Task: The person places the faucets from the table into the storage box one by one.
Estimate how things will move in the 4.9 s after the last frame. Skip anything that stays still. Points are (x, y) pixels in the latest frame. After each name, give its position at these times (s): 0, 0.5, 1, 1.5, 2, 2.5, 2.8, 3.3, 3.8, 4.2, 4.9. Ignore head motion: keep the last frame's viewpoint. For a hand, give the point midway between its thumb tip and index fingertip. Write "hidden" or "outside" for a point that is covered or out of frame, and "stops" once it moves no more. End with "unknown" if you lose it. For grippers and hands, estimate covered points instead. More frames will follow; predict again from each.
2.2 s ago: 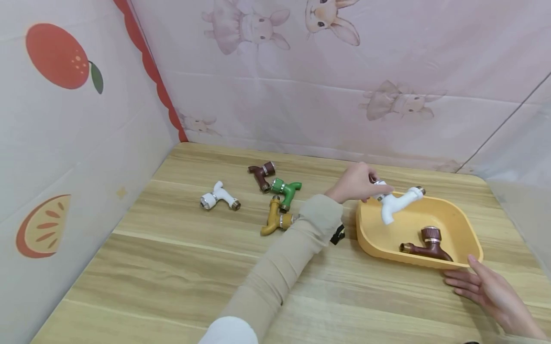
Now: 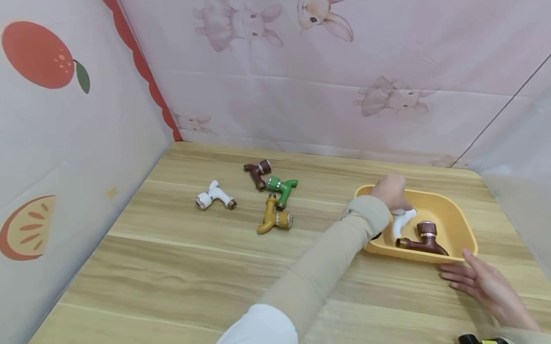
left hand: (402, 204) (401, 205) (387, 209) (399, 204) (384, 202) (333, 192) (316, 190) (289, 185) (266, 183) (245, 179) (229, 182)

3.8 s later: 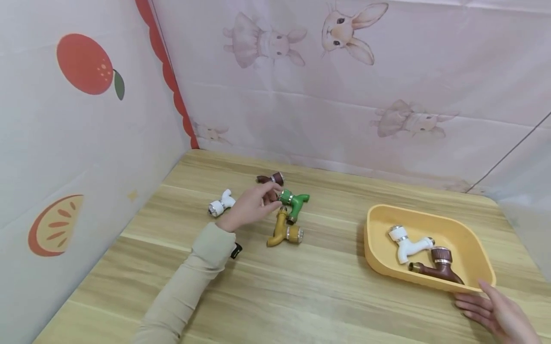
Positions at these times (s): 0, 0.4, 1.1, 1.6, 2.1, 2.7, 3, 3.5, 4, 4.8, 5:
white faucet: (226, 201) (226, 201) (226, 201) (226, 201) (231, 202) (231, 202) (232, 200) (233, 199) (237, 197) (246, 191) (249, 184)
left hand: (278, 197) (258, 191) (241, 192) (234, 194) (233, 200) (231, 206) (231, 207) (232, 207) (237, 205) (248, 195) (251, 194)

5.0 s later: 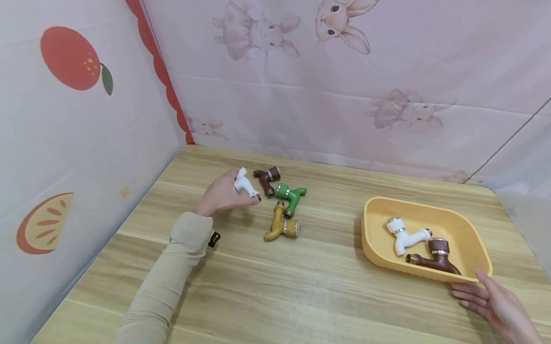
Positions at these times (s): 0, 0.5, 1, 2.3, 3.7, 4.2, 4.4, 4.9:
white faucet: (244, 183) (252, 179) (263, 178) (297, 174) (350, 177) (367, 180) (374, 182) (395, 186)
left hand: (247, 190) (257, 183) (267, 180) (301, 176) (354, 182) (370, 185) (376, 187) (398, 192)

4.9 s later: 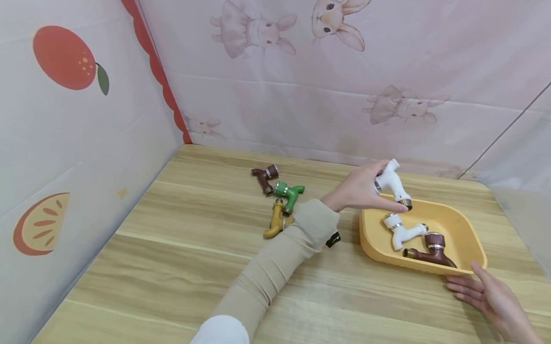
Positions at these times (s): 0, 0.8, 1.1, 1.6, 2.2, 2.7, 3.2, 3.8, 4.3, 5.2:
white faucet: (392, 180) (421, 187) (432, 190) (443, 200) (445, 210) (441, 225) (426, 235) (421, 229) stops
left hand: (395, 186) (425, 195) (436, 195) (447, 206) (449, 218) (435, 236) (431, 231) (447, 214) (448, 213) (446, 207)

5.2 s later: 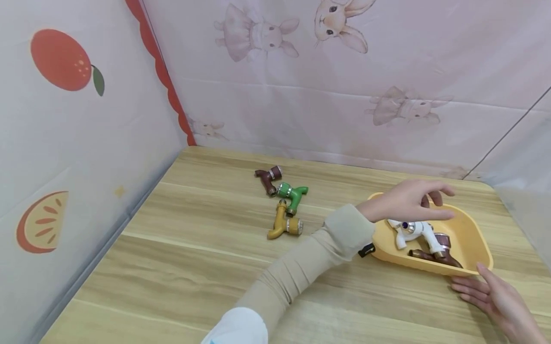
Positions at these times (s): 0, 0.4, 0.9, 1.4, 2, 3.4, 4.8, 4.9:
left hand: (450, 206) (428, 208) (399, 210) (372, 208) (342, 202) (286, 212) (272, 231) (272, 229)

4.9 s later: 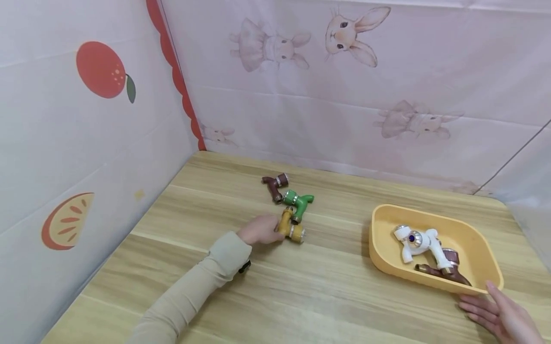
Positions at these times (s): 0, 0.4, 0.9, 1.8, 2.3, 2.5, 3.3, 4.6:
yellow faucet: (286, 226) (288, 222) (291, 221) (301, 214) (323, 198) (331, 196) (351, 197) (390, 208)
left hand: (276, 236) (279, 228) (280, 224) (294, 214) (311, 204) (318, 200) (342, 196) (380, 207)

